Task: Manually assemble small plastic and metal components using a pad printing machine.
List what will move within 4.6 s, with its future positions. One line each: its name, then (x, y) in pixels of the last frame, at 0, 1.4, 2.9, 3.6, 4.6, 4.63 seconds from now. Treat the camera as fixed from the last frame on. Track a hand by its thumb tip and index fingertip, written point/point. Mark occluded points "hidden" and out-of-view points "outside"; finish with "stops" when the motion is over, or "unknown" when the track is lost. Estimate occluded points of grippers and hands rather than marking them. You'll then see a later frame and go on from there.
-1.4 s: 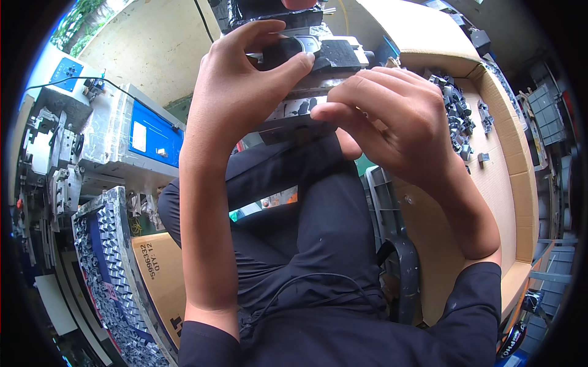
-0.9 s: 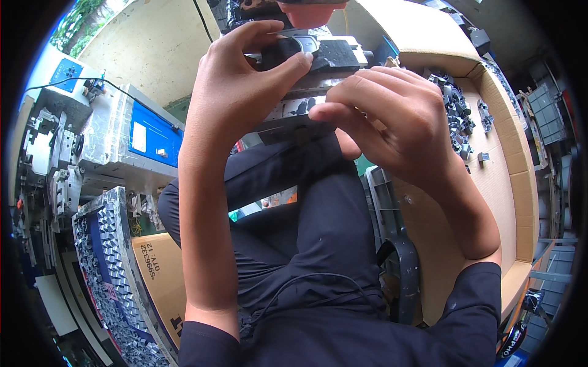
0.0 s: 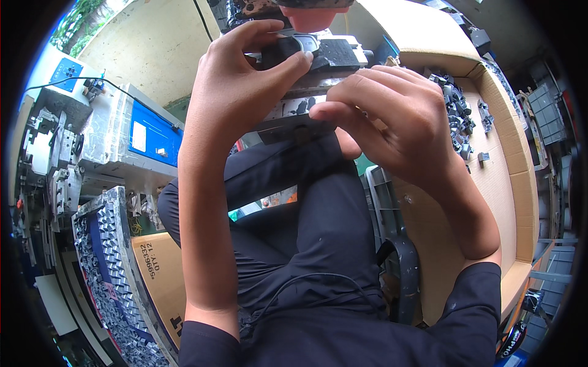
gray plastic button with lock icon: (307, 43) (279, 273) (278, 268) (103, 282) (125, 291) (125, 291)
left hand: (306, 58)/(277, 31) (265, 282)/(279, 249) (276, 294)/(269, 239) (106, 297)/(98, 272) (128, 293)/(122, 289) (128, 293)/(122, 289)
right hand: (322, 116)/(337, 103) (301, 273)/(295, 250) (294, 268)/(284, 252) (309, 211)/(301, 203) (305, 206)/(292, 196) (304, 207)/(292, 196)

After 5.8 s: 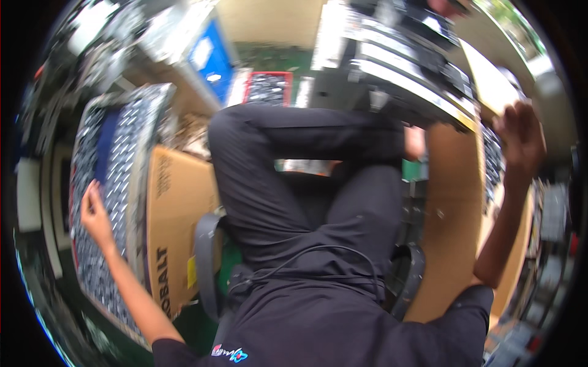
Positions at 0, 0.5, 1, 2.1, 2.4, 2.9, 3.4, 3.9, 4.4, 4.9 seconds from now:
gray plastic button with lock icon: hidden hidden (474, 126) (467, 151) (467, 154) (458, 139) (453, 77) (446, 64) stops
left hand: (91, 190)/(92, 182) (138, 166)/(159, 166) (132, 150)/(137, 153) (474, 268)/(487, 269) (449, 194)/(464, 134) (446, 170)/(449, 106) (441, 93)/(448, 60) (440, 75)/(435, 49) (441, 75)/(436, 53) (435, 72)/(427, 46)
right hand: (503, 110)/(504, 107) (487, 133)/(487, 126) (472, 125)/(474, 120) (471, 154)/(468, 136) (473, 160)/(470, 153) (464, 139)/(464, 123) (460, 96)/(462, 83) (459, 81)/(456, 70) (463, 92)/(456, 72) (462, 95)/(458, 77)

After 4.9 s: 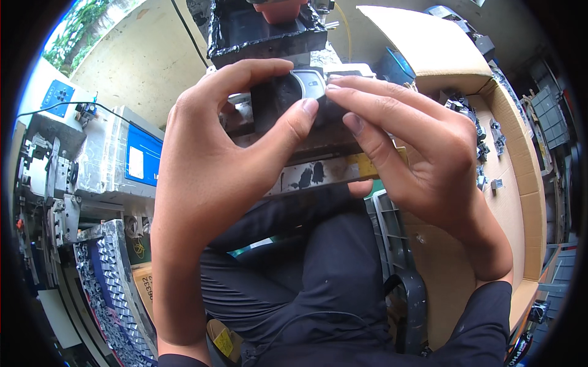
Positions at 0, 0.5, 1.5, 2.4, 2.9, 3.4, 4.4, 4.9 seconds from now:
gray plastic button with lock icon: (310, 84) (312, 88) (310, 89) (305, 103) (312, 89) stops
left hand: (301, 109)/(281, 71) (329, 111)/(282, 73) (317, 108)/(275, 64) (307, 110)/(275, 79) (311, 108)/(276, 67) (311, 109)/(272, 66) stops
right hand: (362, 118)/(339, 93) (387, 109)/(372, 97) (379, 105)/(368, 89) (381, 104)/(369, 89) (376, 103)/(366, 90) (382, 101)/(370, 89) (382, 104)/(366, 90) (382, 105)/(365, 92)

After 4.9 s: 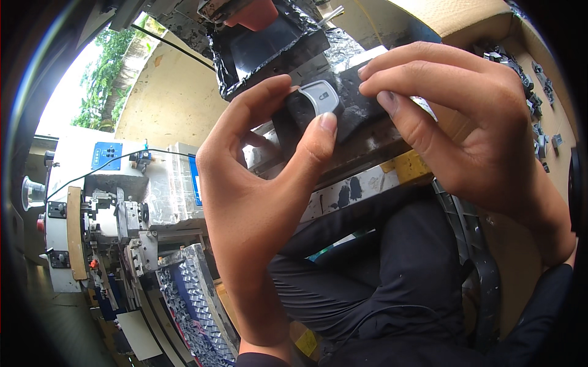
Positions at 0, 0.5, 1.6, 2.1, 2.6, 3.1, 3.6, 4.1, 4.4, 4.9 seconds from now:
gray plastic button with lock icon: (322, 96) (321, 96) (325, 97) (330, 105) (325, 96) (312, 93) (344, 315) (341, 329) stops
left hand: (331, 121)/(280, 84) (329, 121)/(279, 85) (327, 120)/(284, 90) (325, 121)/(286, 97) (325, 120)/(290, 87) (319, 128)/(287, 84) (331, 322)/(339, 297) (308, 357)/(346, 299) (307, 357)/(349, 300) (306, 354)/(352, 300)

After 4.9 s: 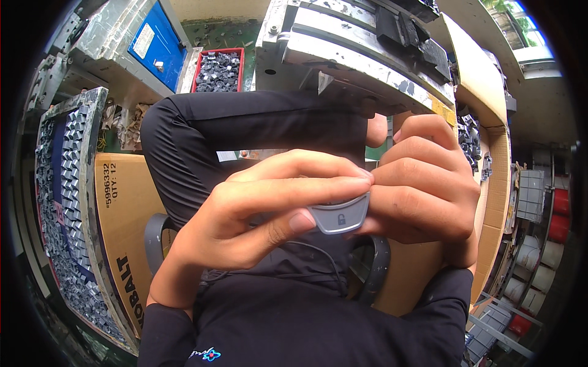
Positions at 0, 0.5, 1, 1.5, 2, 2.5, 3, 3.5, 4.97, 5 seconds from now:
gray plastic button with lock icon: (340, 217) (338, 216) (227, 181) (36, 233) (66, 224) (72, 225) (73, 223) hidden hidden hidden
left hand: (326, 233)/(351, 183) (320, 247)/(343, 179) (219, 218)/(224, 157) (36, 241)/(35, 226) (66, 226)/(62, 224) (73, 225)/(68, 221) (75, 225)/(71, 219) (59, 225)/(58, 220) (203, 115)/(182, 97) (203, 114)/(182, 96)
right hand: (342, 232)/(364, 195) (340, 236)/(361, 196) (371, 188)/(390, 163) (369, 164)/(386, 149) (369, 161)/(385, 149) (369, 159)/(383, 147) (368, 161)/(382, 151) (372, 156)/(384, 146) (471, 129)/(467, 125) (476, 129)/(472, 124)

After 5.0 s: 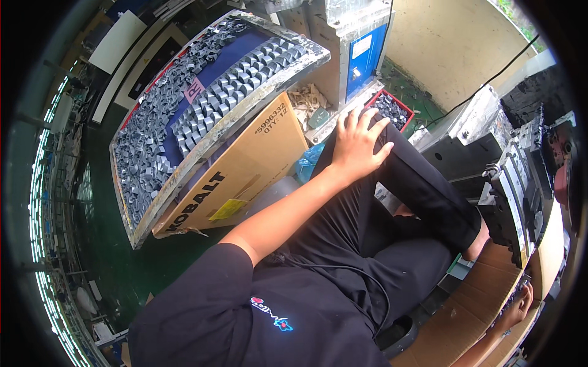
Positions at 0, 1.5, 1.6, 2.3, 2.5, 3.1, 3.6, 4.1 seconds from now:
gray plastic button with lock icon: hidden (533, 264) (533, 264) (541, 215) (539, 203) stops
left hand: (390, 145)/(386, 120) (493, 150)/(503, 135) (503, 160)/(515, 147) (531, 179)/(535, 180) (531, 179)/(536, 179) (529, 189)/(535, 180) (532, 210)/(537, 192) (531, 204)/(537, 188)
right hand: (524, 288)/(523, 284) (522, 269)/(544, 257) (522, 268)/(544, 255) (538, 225)/(544, 220) (536, 215)/(540, 216) (531, 220)/(540, 209) (540, 233)/(542, 218) (524, 232)/(535, 225)

